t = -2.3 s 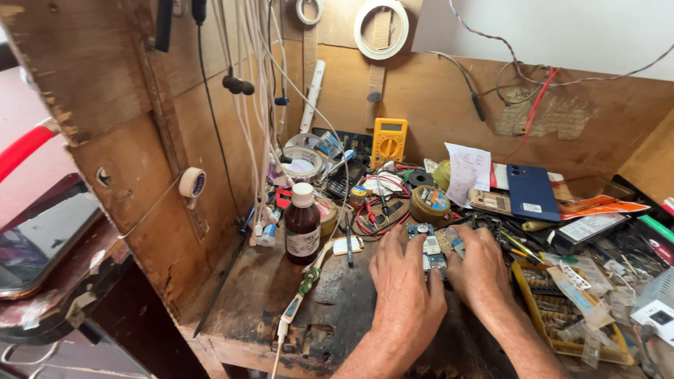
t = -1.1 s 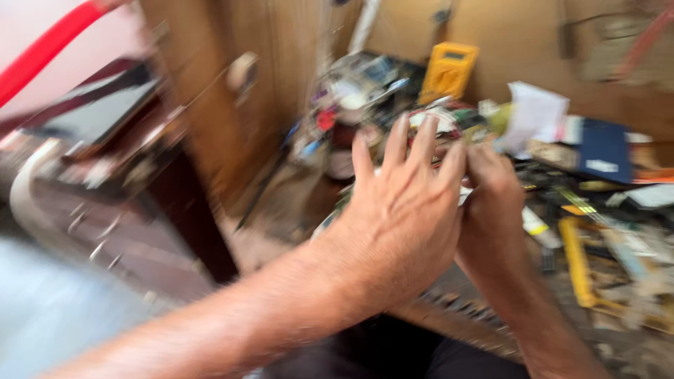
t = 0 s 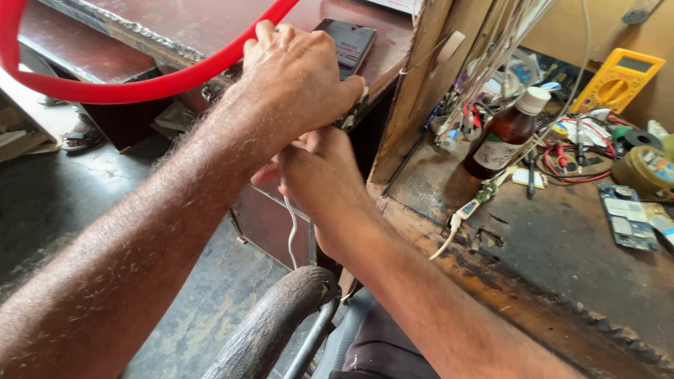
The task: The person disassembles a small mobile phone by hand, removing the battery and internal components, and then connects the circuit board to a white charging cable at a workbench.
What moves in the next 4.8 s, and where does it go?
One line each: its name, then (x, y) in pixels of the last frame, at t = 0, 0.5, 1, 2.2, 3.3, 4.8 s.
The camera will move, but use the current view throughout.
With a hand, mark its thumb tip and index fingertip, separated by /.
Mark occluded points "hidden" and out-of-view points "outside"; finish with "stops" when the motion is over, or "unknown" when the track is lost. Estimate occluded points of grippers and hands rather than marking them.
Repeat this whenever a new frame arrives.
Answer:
phone circuit board with screen and keypad: (628, 218) (628, 218) (628, 218) (628, 218) (626, 244) (627, 187)
white charging cable: (292, 230) (362, 270) (364, 270) outside (598, 269) (565, 285)
black smartphone: (341, 51) (343, 57) (322, 46) (390, 64) stops
left hand: (361, 86)/(313, 67) (384, 85)/(352, 38) (377, 80)/(346, 40) outside (647, 235)/(608, 208) (635, 202)/(629, 186)
right hand: (274, 131)/(262, 141) (339, 123)/(348, 142) (346, 118)/(362, 127) outside outside/(672, 253) (660, 243)/(647, 245)

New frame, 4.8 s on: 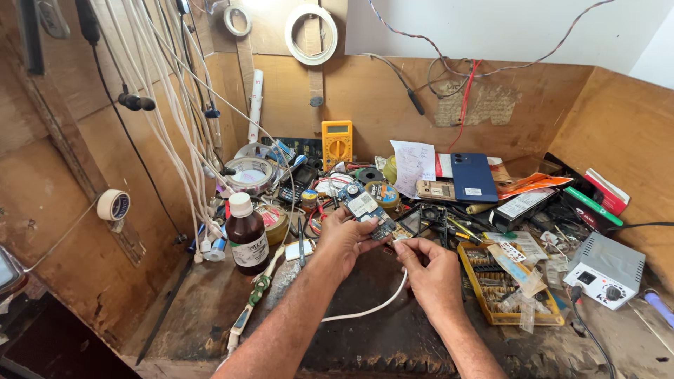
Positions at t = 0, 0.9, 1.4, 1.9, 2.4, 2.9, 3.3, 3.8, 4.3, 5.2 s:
phone circuit board with screen and keypad: (366, 211) (372, 217) (374, 215) (367, 200) (353, 170) (361, 170) (363, 172) stops
white charging cable: (369, 311) (367, 306) (366, 309) (357, 299) (336, 270) (338, 272) (339, 278) (338, 279) (338, 281) (346, 291)
left hand: (375, 220)/(370, 208) (378, 224)/(373, 214) (381, 224)/(374, 210) (374, 213)/(367, 195) (358, 179)/(354, 166) (366, 183)/(363, 165) (368, 185)/(366, 165) (351, 164)/(362, 175) (371, 165)/(370, 172) (347, 171)/(367, 170)
right hand: (398, 246)/(397, 248) (396, 248)/(401, 245) (394, 250)/(398, 249) (385, 236)/(389, 234) (363, 202)/(369, 205) (370, 205)/(373, 209) (376, 210)/(372, 216) (376, 213)/(376, 216) (378, 214)/(380, 214) (370, 216)/(379, 218)

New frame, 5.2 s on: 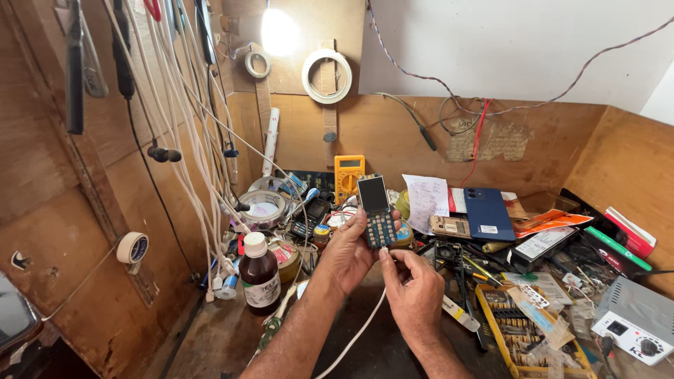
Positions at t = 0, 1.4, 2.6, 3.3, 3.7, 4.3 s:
phone circuit board with screen and keypad: (377, 212) (375, 226) (374, 239) stops
white charging cable: (358, 334) (352, 340) (355, 351) stops
left hand: (359, 208)/(378, 206) (375, 240)/(379, 230) (374, 260)/(375, 238) stops
right hand: (383, 255)/(391, 256) (398, 247)/(396, 250) (386, 255)/(385, 252) stops

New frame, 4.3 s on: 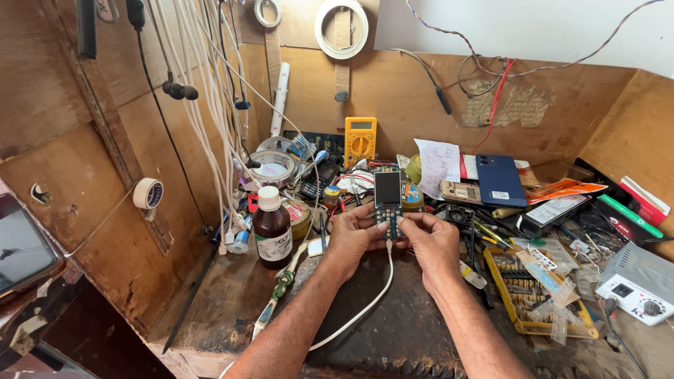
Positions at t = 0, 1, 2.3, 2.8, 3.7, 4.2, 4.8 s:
left hand: (387, 224)/(388, 204) (373, 215)/(385, 210) (376, 214)/(384, 208) stops
right hand: (401, 220)/(398, 217) (402, 217)/(396, 214) (404, 216)/(405, 212) (401, 224)/(397, 223) (420, 210)/(422, 214) (399, 219)/(399, 214) (402, 219)/(400, 215)

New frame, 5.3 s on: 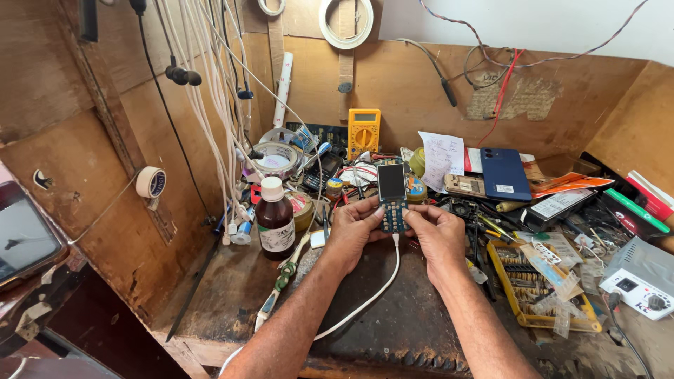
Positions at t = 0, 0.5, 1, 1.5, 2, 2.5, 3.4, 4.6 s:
left hand: (382, 209)/(389, 198) (382, 209)/(389, 198) (382, 209)/(389, 199) (382, 209)/(389, 198) (382, 209)/(388, 198) (382, 211)/(389, 201) (384, 212)/(389, 200) (389, 192)/(387, 185)

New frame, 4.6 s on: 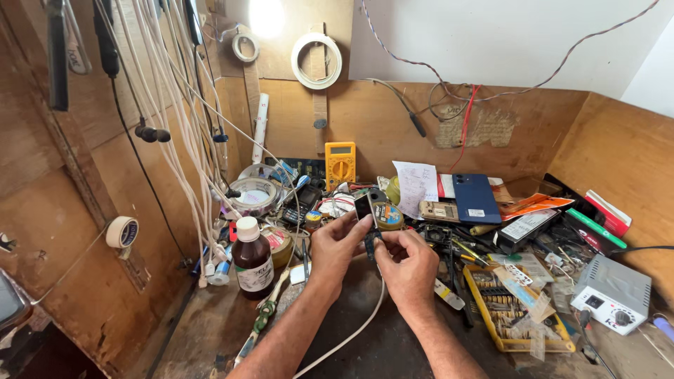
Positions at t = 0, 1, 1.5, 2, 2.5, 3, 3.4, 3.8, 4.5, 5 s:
phone circuit board with screen and keypad: (369, 224) (366, 224) (371, 228) (372, 227) (353, 213) (376, 213) (373, 206) (374, 207) (380, 206) (376, 213)
white charging cable: (352, 337) (362, 346) (361, 348) (361, 350) (338, 314) (333, 322) (336, 322) (341, 318) (349, 324) (366, 326)
left hand: (365, 222)/(364, 214) (351, 217)/(370, 204) (356, 220)/(376, 205) (356, 219)/(375, 200) (354, 203)/(353, 205) (372, 221)/(370, 222) (379, 234)/(372, 235) (381, 231)/(368, 233) (389, 231)/(379, 233) (378, 219)/(371, 215)
right hand: (377, 242)/(382, 239) (401, 224)/(400, 239) (402, 225)/(398, 238) (401, 225)/(398, 239) (377, 239)/(373, 262) (372, 250)/(369, 265) (375, 247)/(374, 261) (381, 242)/(377, 260) (388, 243)/(387, 259) (386, 253)/(382, 266)

